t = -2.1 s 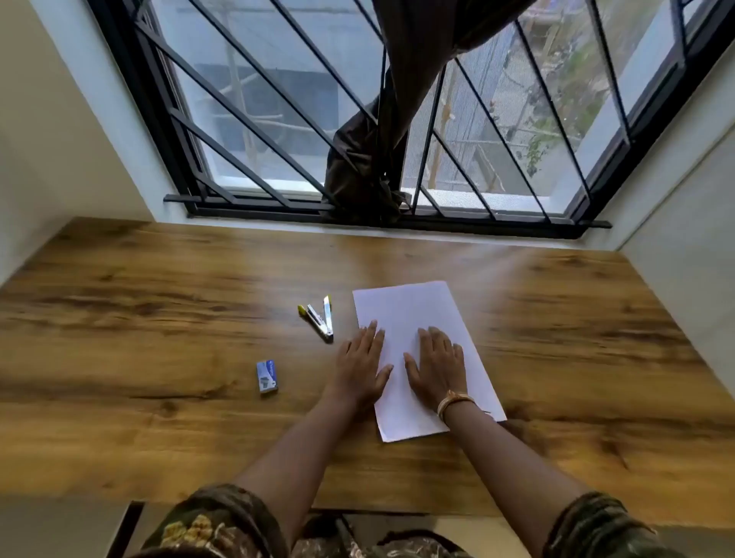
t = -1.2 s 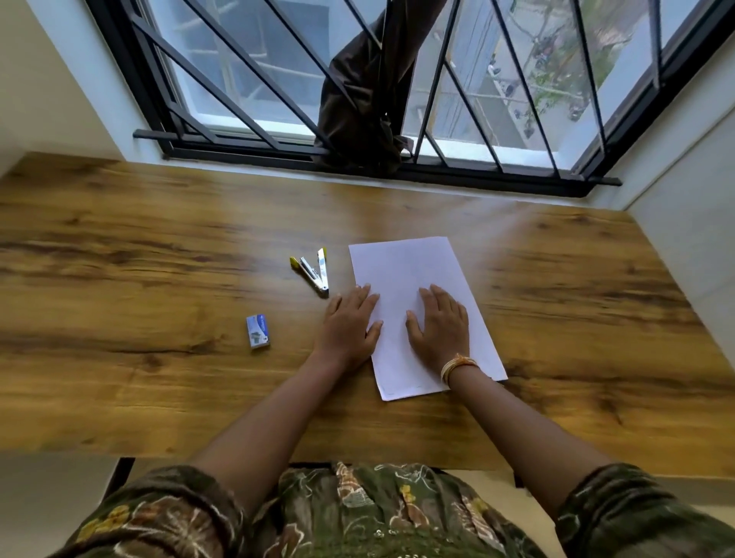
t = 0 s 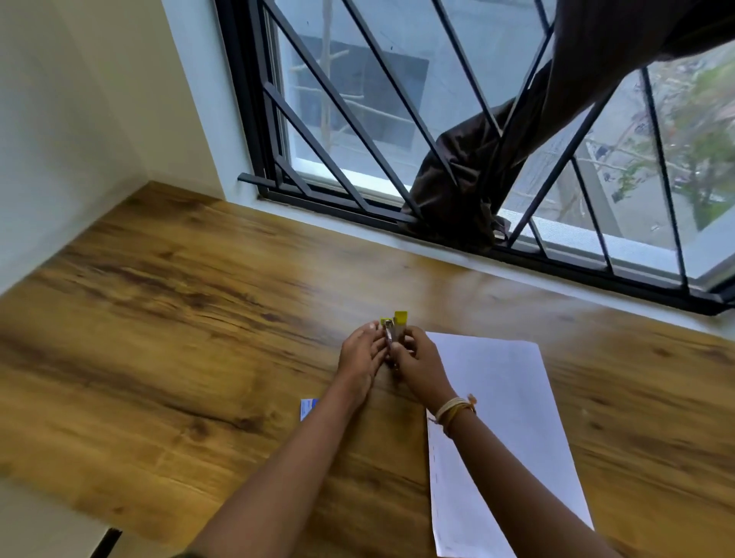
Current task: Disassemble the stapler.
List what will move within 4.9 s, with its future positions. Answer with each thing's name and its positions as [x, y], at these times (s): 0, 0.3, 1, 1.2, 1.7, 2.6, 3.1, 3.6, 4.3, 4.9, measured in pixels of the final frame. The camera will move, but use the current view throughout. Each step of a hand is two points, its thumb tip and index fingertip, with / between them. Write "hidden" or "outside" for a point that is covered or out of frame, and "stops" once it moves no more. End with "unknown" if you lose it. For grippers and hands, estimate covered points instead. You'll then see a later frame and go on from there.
yellow and silver stapler: [393, 334] [392, 335] [381, 349] [378, 354] [407, 347] [378, 375] [380, 375] [379, 373] [375, 362] [383, 370]
left hand: [372, 328]/[384, 324] [380, 327]/[391, 325] [390, 334]/[386, 333] [384, 334]/[376, 331] [356, 314]/[395, 335] [380, 335]/[396, 341] [382, 335]/[396, 333] [379, 333]/[393, 331] [377, 324]/[386, 329] [375, 352]/[383, 352]
right hand: [398, 347]/[393, 334] [395, 347]/[392, 331] [382, 348]/[401, 327] [387, 349]/[408, 338] [448, 333]/[438, 325] [392, 332]/[386, 323] [390, 334]/[387, 329] [392, 354]/[387, 351] [381, 355]/[375, 345] [386, 349]/[388, 343]

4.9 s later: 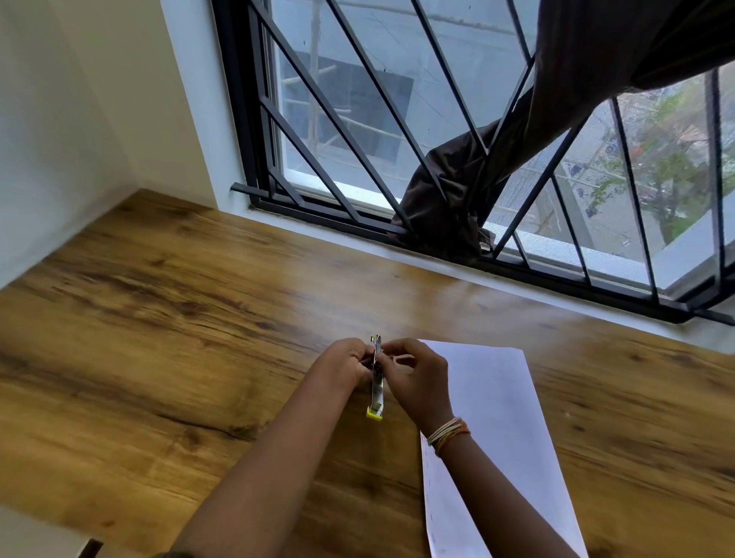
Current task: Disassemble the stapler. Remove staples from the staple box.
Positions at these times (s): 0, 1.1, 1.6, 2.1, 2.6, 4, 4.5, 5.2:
yellow and silver stapler: [377, 377] [412, 337] [420, 341] [419, 331] [387, 341] [359, 367] [364, 371] [377, 389]
tiny leftover piece of staples: hidden hidden hidden hidden [404, 369] hidden hidden [392, 335]
left hand: [369, 359]/[377, 360] [403, 338]/[412, 338] [414, 340]/[420, 335] [404, 335]/[421, 319] [384, 338]/[385, 316] [359, 357]/[368, 349] [363, 361]/[362, 352] [351, 375]/[356, 363]
right hand: [380, 356]/[383, 351] [399, 350]/[393, 335] [399, 345]/[393, 331] [403, 336]/[399, 329] [409, 338]/[391, 333] [399, 331]/[391, 330] [386, 356]/[382, 343] [380, 370]/[378, 365]

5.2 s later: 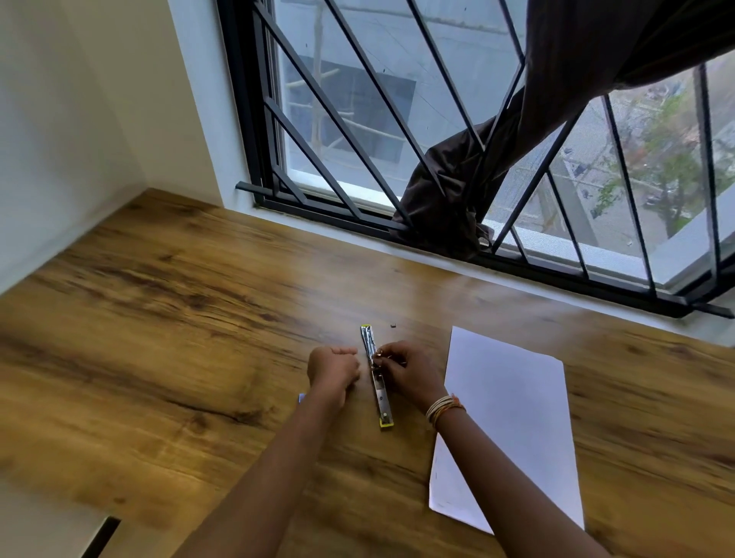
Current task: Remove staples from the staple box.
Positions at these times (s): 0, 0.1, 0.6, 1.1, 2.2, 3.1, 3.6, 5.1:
yellow and silver stapler: [377, 376] [376, 379] [327, 407] stops
small blue staple box: [301, 398] [302, 400] [307, 412] [298, 377] [299, 369] [296, 369] stops
left hand: [352, 365]/[357, 354] [336, 356]/[339, 346] [270, 377]/[280, 370] [286, 361]/[321, 367] [281, 356]/[314, 359] stops
right hand: [381, 360]/[378, 355] [382, 362]/[378, 355] [309, 423]/[310, 381] [291, 401]/[298, 362] [312, 393]/[308, 381] [305, 397]/[315, 392] [300, 388]/[313, 384] [297, 389]/[306, 394]

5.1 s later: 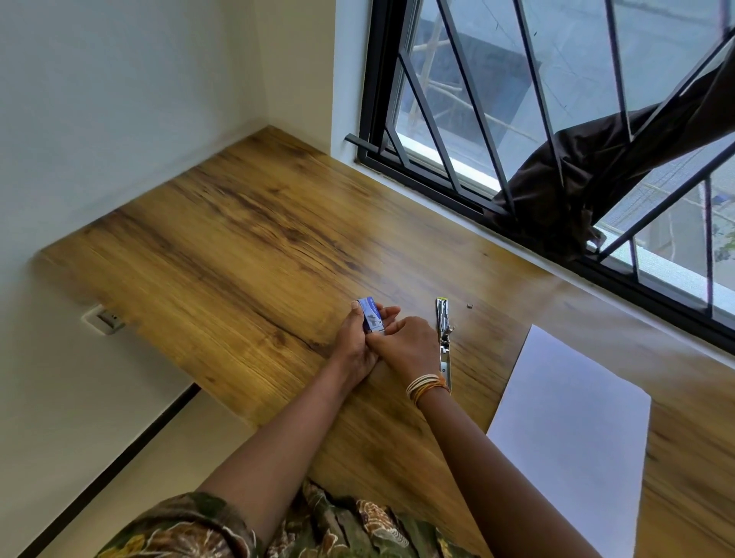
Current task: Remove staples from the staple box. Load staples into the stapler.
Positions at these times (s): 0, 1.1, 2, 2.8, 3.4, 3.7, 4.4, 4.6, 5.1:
yellow and silver stapler: [444, 343] [444, 343] [444, 343] [444, 343] [448, 349] [448, 352] [451, 340] [449, 354] [440, 369]
small blue staple box: [371, 314] [372, 319] [372, 318] [392, 326] stops
silver strip of staples: hidden hidden [402, 324] [400, 341] [471, 339] [483, 344] [488, 347] [486, 353] [476, 343]
left hand: [357, 304]/[385, 311] [355, 303]/[383, 310] [353, 306]/[383, 310] [371, 300]/[372, 290] [450, 313]/[440, 308] [460, 328]/[439, 316] [466, 328]/[452, 322] [468, 333]/[453, 325] [470, 346]/[466, 343]
right hand: [370, 335]/[377, 343] [396, 333]/[386, 328] [405, 333]/[402, 327] [402, 353]/[397, 342] [469, 343]/[466, 338] [480, 348]/[481, 348] [485, 360]/[482, 346] [491, 360]/[477, 342] [476, 345]/[475, 346]

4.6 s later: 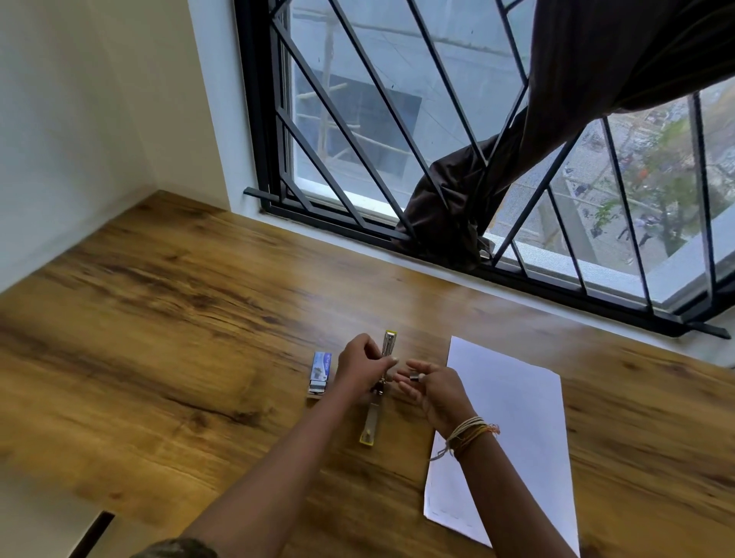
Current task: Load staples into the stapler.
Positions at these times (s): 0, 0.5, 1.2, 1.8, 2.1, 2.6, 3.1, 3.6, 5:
yellow and silver stapler: [378, 389] [373, 407] [367, 411] stops
silver strip of staples: [415, 376] [403, 369] [393, 369] [393, 370] [391, 369] [394, 368] [396, 363] [374, 375] hidden
left hand: [394, 361]/[379, 356] [398, 373]/[395, 371] [392, 371]/[390, 372] [390, 369]/[390, 374] [390, 367]/[393, 375] [390, 366]/[392, 373] [377, 349]/[393, 371] [364, 355]/[383, 365] [374, 363]/[388, 369]
right hand: [420, 382]/[404, 367] [403, 371]/[403, 372] [397, 372]/[397, 370] [394, 370]/[398, 357] [391, 370]/[397, 358] [389, 373]/[394, 356] [390, 370]/[397, 358] [372, 382]/[374, 369] [401, 384]/[378, 379]

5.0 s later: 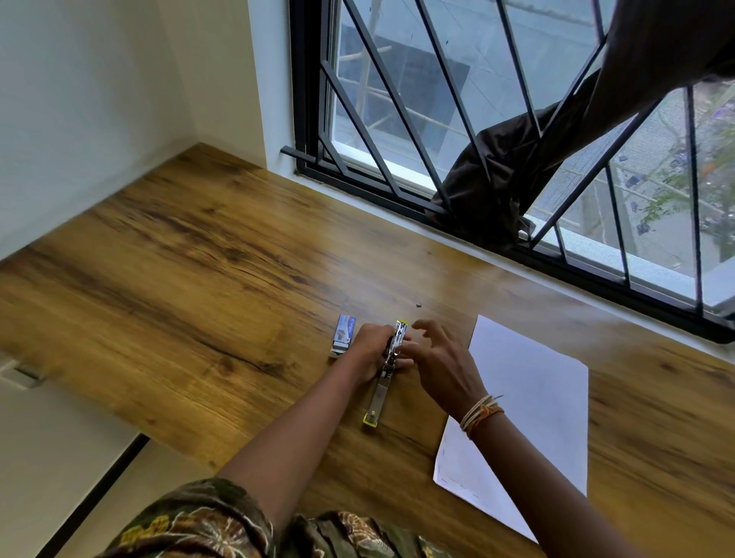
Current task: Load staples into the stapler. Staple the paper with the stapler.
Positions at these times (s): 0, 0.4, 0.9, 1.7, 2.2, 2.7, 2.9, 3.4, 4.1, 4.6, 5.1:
yellow and silver stapler: [385, 375] [387, 374] [393, 373] [394, 371] [393, 373] [395, 371] [392, 367] [409, 357] [598, 486] [591, 517] outside
white paper sheets: [518, 419] [518, 419] [518, 419] [518, 419] [518, 419] [518, 419] [518, 419] [518, 419] [516, 424] [514, 423] [505, 438]
left hand: [397, 332]/[411, 339] [398, 335]/[410, 341] [399, 333]/[409, 341] [400, 335]/[409, 341] [393, 337]/[403, 341] [397, 335]/[407, 341] [395, 339]/[407, 341] [406, 354]/[420, 364] [458, 441]/[446, 447] [464, 485]/[432, 449] outside
right hand: [423, 355]/[401, 347] [427, 332]/[409, 333] [425, 339]/[411, 332] [410, 370]/[403, 329] [396, 353]/[422, 320] [413, 371]/[409, 331] [393, 383]/[400, 341] [407, 359]/[431, 340] [562, 480]/[584, 493] [555, 531]/[577, 536] [536, 545]/outside

